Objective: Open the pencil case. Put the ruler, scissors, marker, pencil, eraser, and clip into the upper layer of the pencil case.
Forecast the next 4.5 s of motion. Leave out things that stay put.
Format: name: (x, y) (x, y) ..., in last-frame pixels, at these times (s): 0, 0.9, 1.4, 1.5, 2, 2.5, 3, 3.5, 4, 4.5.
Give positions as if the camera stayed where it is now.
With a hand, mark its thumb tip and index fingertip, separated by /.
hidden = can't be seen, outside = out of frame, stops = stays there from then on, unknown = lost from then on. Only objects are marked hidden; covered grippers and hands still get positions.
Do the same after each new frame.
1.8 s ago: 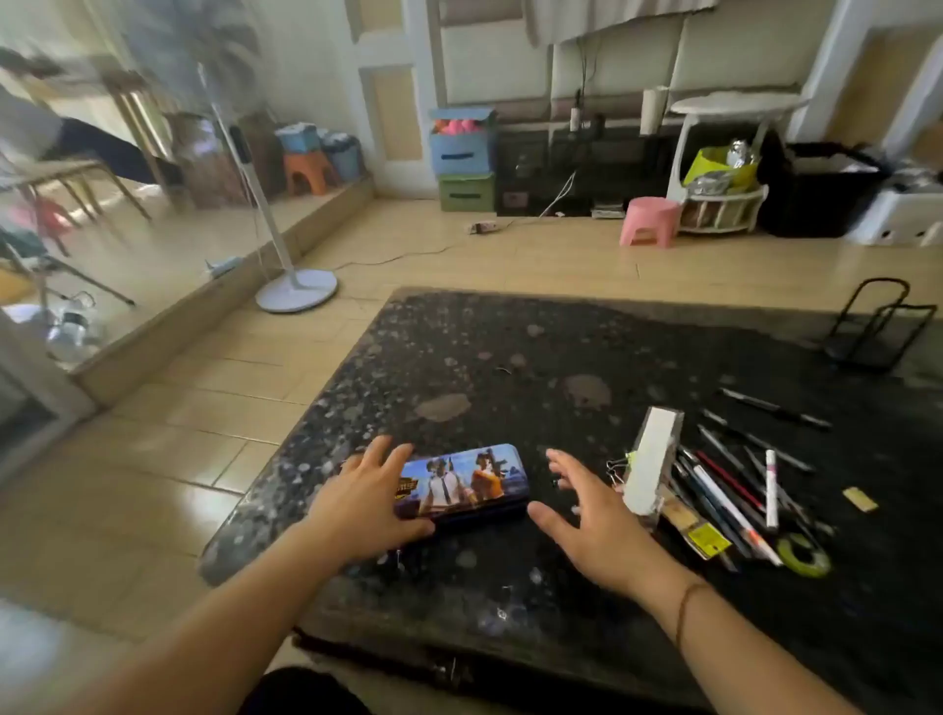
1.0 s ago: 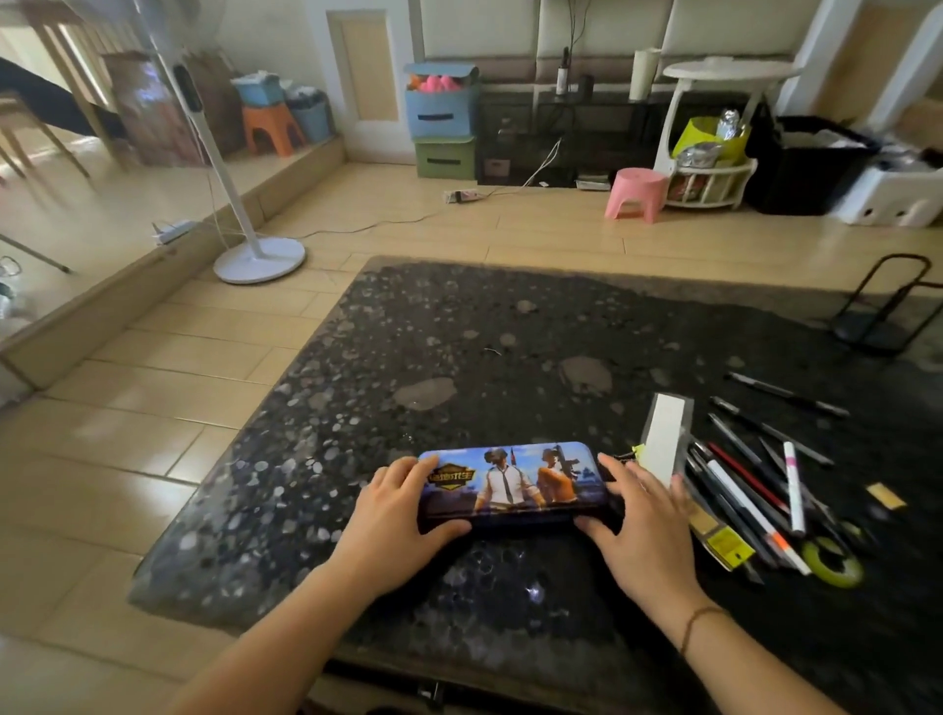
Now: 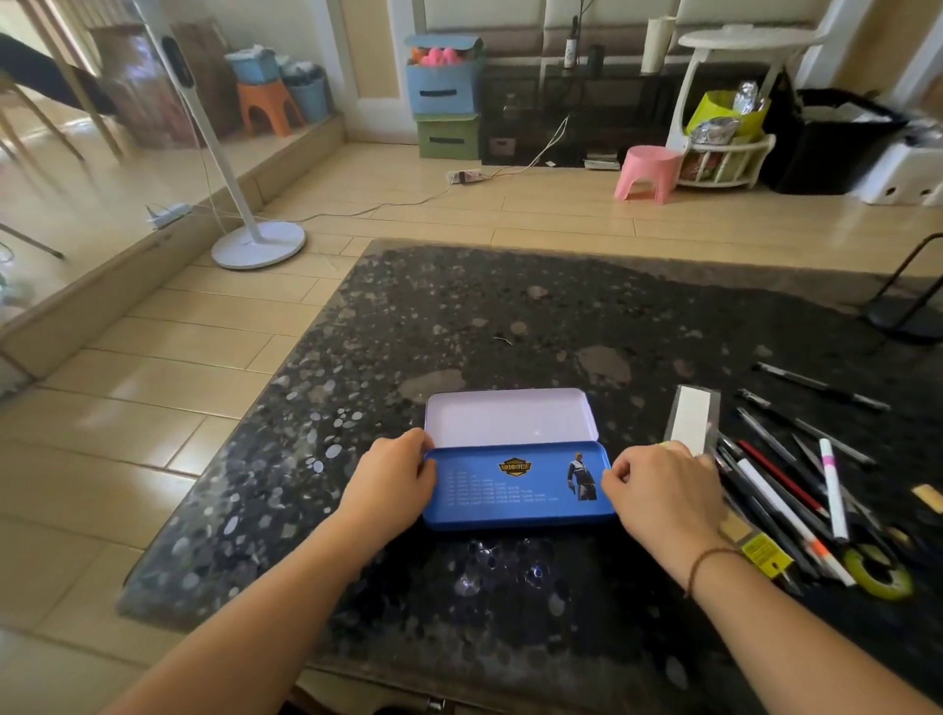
blue inner tray: (517, 485) (507, 564) (552, 529) (555, 516) (556, 514) (550, 521) stops
ruler in green and clear sleeve: (690, 433) (690, 433) (690, 433) (690, 433) (686, 455) (788, 395) (564, 402) (521, 431) (518, 429) (503, 430)
left hand: (427, 453)/(428, 446) (449, 539)/(416, 463) (537, 549)/(506, 452) (541, 534)/(513, 443) (541, 497)/(522, 447) (536, 414)/(515, 364) (454, 382)/(465, 370) (448, 421)/(452, 410) (447, 416)/(450, 409) (614, 487)/(609, 459)
right hand: (609, 456)/(614, 474) (599, 535)/(624, 550) (727, 556)/(735, 492) (720, 550)/(733, 481) (674, 541)/(671, 498) (902, 392)/(876, 386) (656, 392)/(671, 374) (586, 412)/(596, 407) (587, 410)/(609, 420) (899, 506)/(892, 490)

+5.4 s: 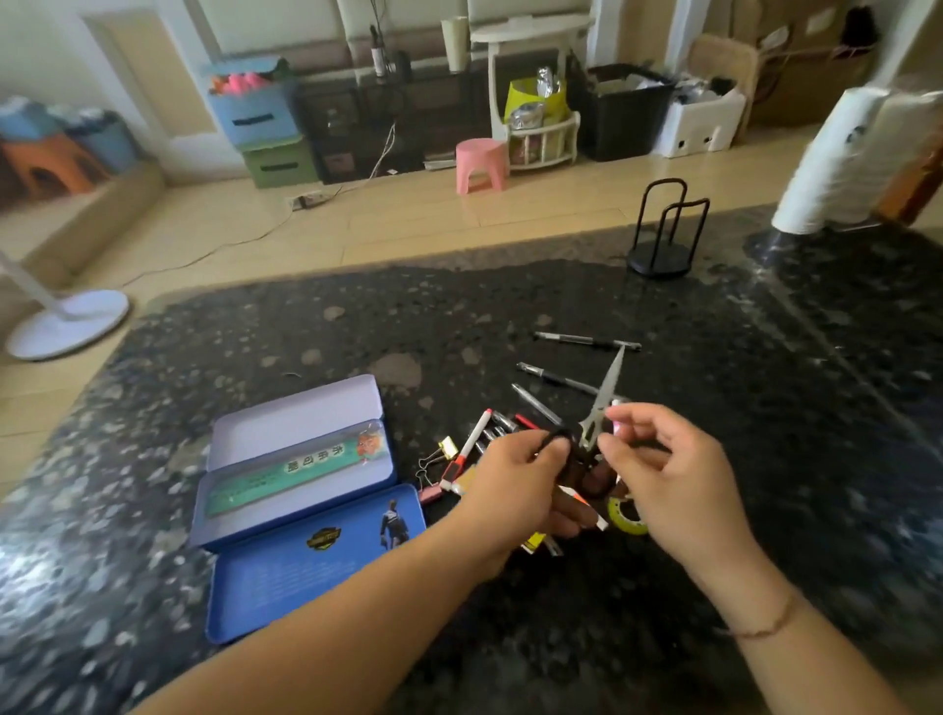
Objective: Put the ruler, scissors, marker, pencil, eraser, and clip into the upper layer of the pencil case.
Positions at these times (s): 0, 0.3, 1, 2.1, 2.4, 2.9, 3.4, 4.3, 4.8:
black-handled scissors: (589, 431) (406, 482) (250, 484) (273, 497) (261, 499) stops
white marker with red cap: (467, 447) (467, 447) (467, 447) (467, 447) (462, 460) (408, 428) (328, 456) (310, 461) (299, 462)
white marker with pink band: (573, 436) (573, 436) (573, 436) (573, 436) (573, 436) (573, 436) (573, 436) (573, 436) (601, 448)
left hand: (565, 442)/(585, 463) (373, 451)/(387, 482) (238, 491)/(229, 458) (272, 543)/(285, 477) (271, 496)/(291, 469) (283, 479)/(287, 444) (274, 483)/(273, 461) (281, 466)/(270, 470) (421, 527)/(426, 502)
right hand: (604, 437)/(603, 414) (476, 471)/(467, 451) (294, 459)/(288, 464) (483, 442)/(461, 435) (459, 441)/(449, 441) (418, 437)/(412, 426) (343, 464)/(340, 451) (363, 433)/(373, 417) (597, 436)/(610, 432)

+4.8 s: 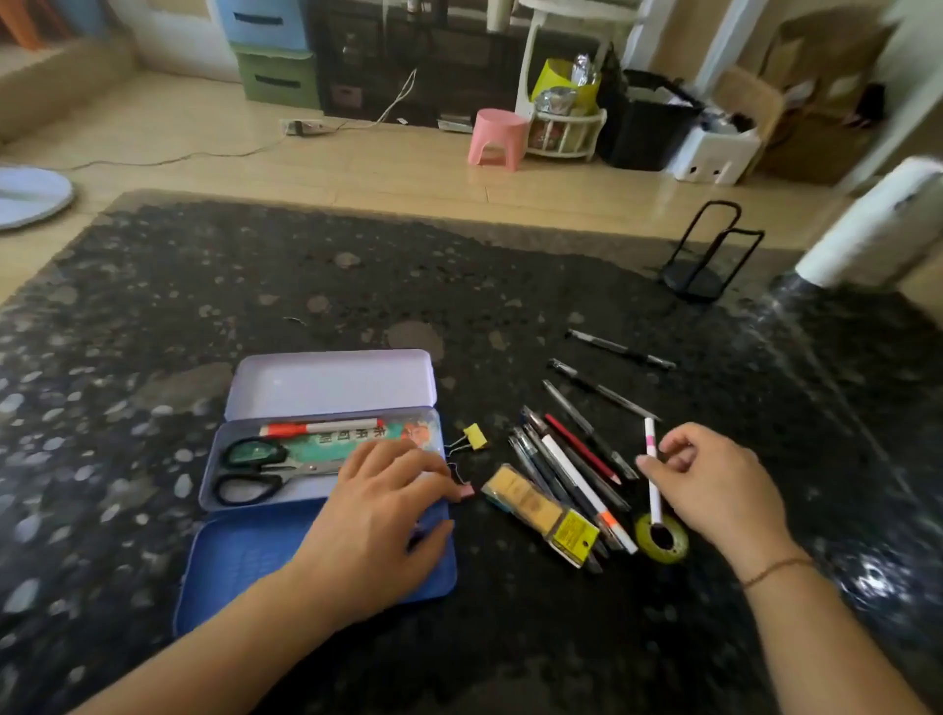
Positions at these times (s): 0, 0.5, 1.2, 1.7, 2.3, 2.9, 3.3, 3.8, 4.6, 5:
white marker with pink band: (653, 472) (638, 437) (313, 438) (317, 435) (347, 431) stops
white marker with orange band: (588, 492) (588, 492) (588, 492) (588, 492) (588, 492) (580, 483) (609, 510) (424, 434) (355, 437) (345, 440)
left hand: (449, 525)/(455, 498) (436, 480)/(437, 462) (259, 441)/(268, 431) (283, 443)/(285, 436) (380, 471)/(382, 460) (483, 436)/(500, 426) (558, 484)/(593, 453) (399, 431)/(400, 421) (312, 449)/(309, 434) (319, 498)/(327, 468)
right hand: (637, 455)/(654, 454) (638, 462)/(653, 441) (367, 445)/(356, 440) (345, 428)/(349, 430) (610, 455)/(601, 451) (580, 490)/(596, 493) (589, 481)/(600, 491) (459, 442)/(449, 438) (420, 423)/(421, 420) (625, 490)/(614, 476)

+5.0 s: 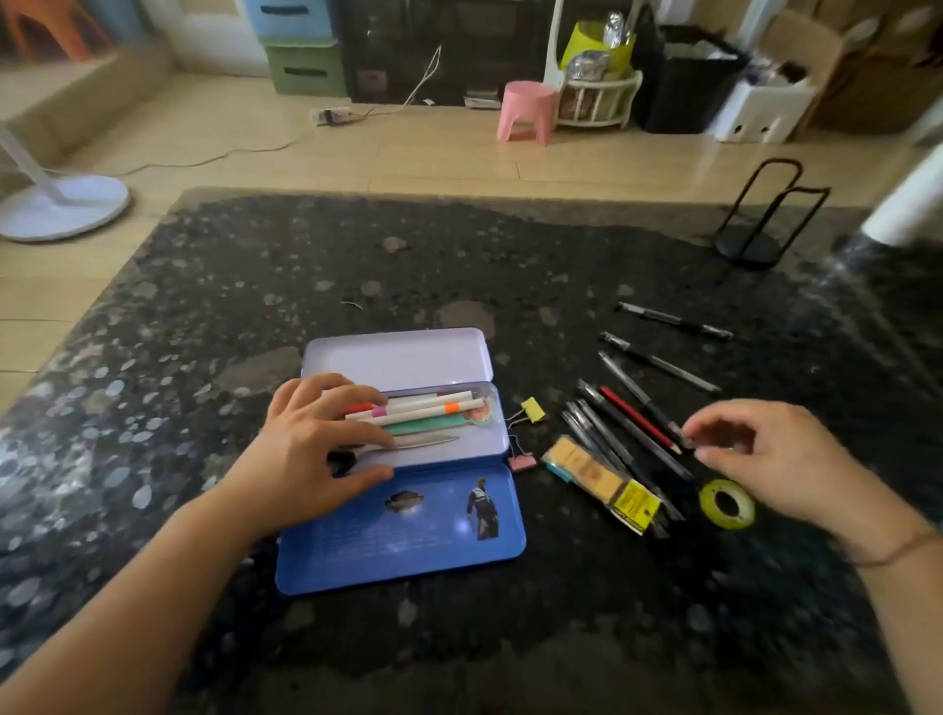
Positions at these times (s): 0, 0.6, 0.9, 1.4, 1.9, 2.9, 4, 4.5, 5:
eraser pack with yellow label: (601, 484) (596, 450) (409, 426) (342, 450) (384, 442) stops
teal binder clip: (558, 472) (558, 472) (558, 472) (558, 472) (544, 459) (511, 428) (460, 417) stops
pink binder clip: (522, 461) (522, 461) (522, 461) (522, 461) (522, 461) (522, 461) (522, 461) (485, 447) hidden
left hand: (395, 467)/(397, 441) (354, 428)/(355, 380) (337, 439)/(346, 399) (340, 432)/(354, 436) (343, 440)/(361, 448) (432, 488)/(442, 414) (464, 468)/(456, 427) (466, 494)/(468, 439) (466, 492)/(469, 432)
right hand: (690, 458)/(681, 444) (602, 443)/(589, 437) (442, 412)/(427, 405) (388, 437)/(398, 446) (441, 486)/(433, 461) (509, 438)/(509, 426) (518, 480)/(516, 451) (490, 446)/(488, 441) (471, 474)/(476, 451)

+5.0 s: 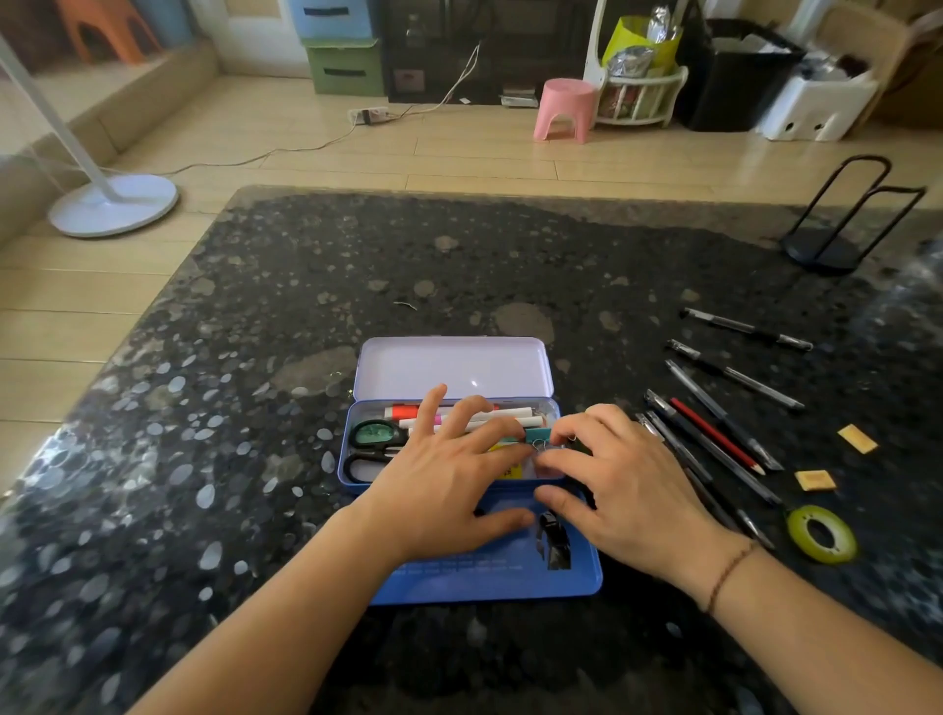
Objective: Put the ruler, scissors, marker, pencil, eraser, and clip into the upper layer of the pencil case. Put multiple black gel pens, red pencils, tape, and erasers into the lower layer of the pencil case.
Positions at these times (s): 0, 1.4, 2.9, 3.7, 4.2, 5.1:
blue inner tray: (479, 548) (479, 548) (479, 548) (535, 536) (566, 542) (573, 538)
yellow binder clip: hidden (508, 458) (531, 450) stops
black gel pen: (691, 481) (691, 481) (690, 459) (595, 540) (660, 532) (660, 532)
black gel pen: (687, 483) (687, 483) (687, 483) (687, 483) (694, 471) (642, 591)
black gel pen: (707, 473) (707, 473) (707, 473) (707, 473) (693, 474) (662, 476)
left hand: (537, 509)/(535, 444) (477, 450)/(491, 455) (503, 643)/(531, 510) (528, 613)/(525, 469) (556, 619)/(552, 455) (567, 619)/(551, 444)
right hand: (541, 490)/(543, 464) (513, 467)/(519, 468) (657, 503)/(671, 478) (575, 510)/(580, 503) (673, 467)/(687, 469) (644, 480)/(637, 472)

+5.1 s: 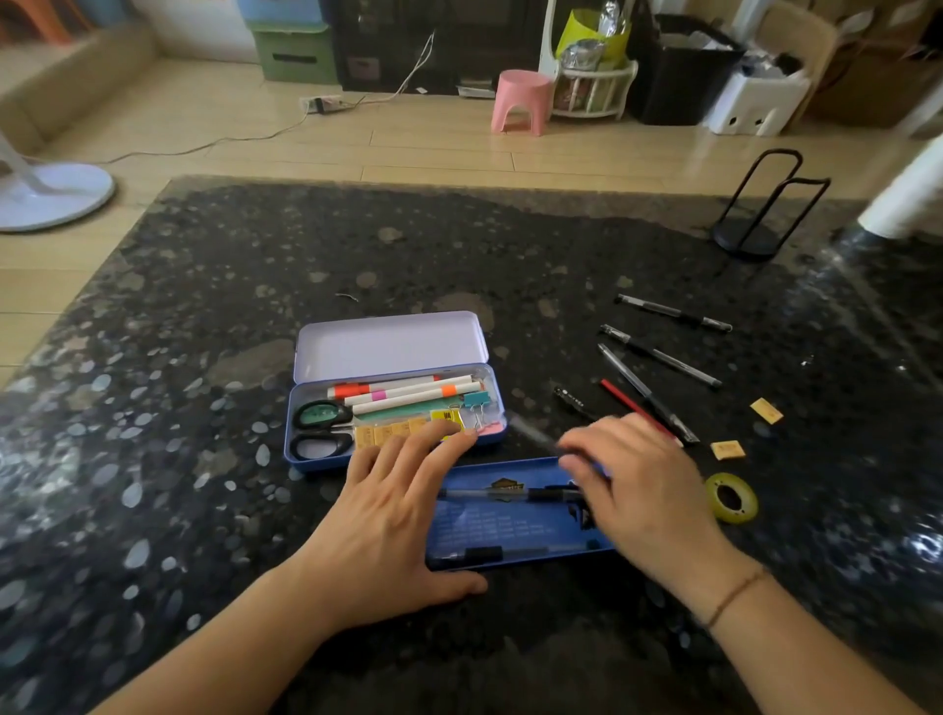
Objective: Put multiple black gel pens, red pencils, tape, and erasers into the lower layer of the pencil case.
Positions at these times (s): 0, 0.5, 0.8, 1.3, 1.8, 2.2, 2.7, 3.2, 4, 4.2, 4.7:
blue inner tray: (504, 515) (508, 510) (510, 514) (519, 516) (520, 509) (519, 507) (524, 509) (540, 528) stops
black gel pen: (557, 447) (526, 535) stops
black gel pen: (578, 405) (595, 429) (534, 458) (513, 504) stops
black gel pen: (648, 394) (648, 394) (648, 394) (642, 394) (543, 472) (551, 484) stops
black gel pen: (660, 355) (660, 355) (660, 355) (660, 355) (660, 355) (650, 360) (553, 532) stops
black gel pen: (673, 313) (673, 313) (673, 313) (673, 313) (673, 313) (673, 313) (673, 313) (611, 406) (548, 657) (548, 657) (599, 626)
left hand: (490, 588)/(475, 425) (491, 579)/(481, 435) (496, 589)/(476, 421) (502, 578)/(490, 441) (505, 576)/(486, 437) (505, 572)/(487, 440) (508, 572)/(492, 445) (523, 589)/(504, 429) (509, 582)/(484, 448) outside/(615, 636) (562, 643)/(592, 611)
right hand: (566, 456)/(561, 449) (616, 438)/(623, 423) (556, 473)/(556, 471) (669, 417)/(676, 407) (566, 477)/(563, 468) (680, 378)/(686, 375) (641, 358)/(641, 326) (621, 408)/(608, 404) (604, 494)/(600, 477) (607, 502)/(601, 476) (611, 485)/(601, 474)

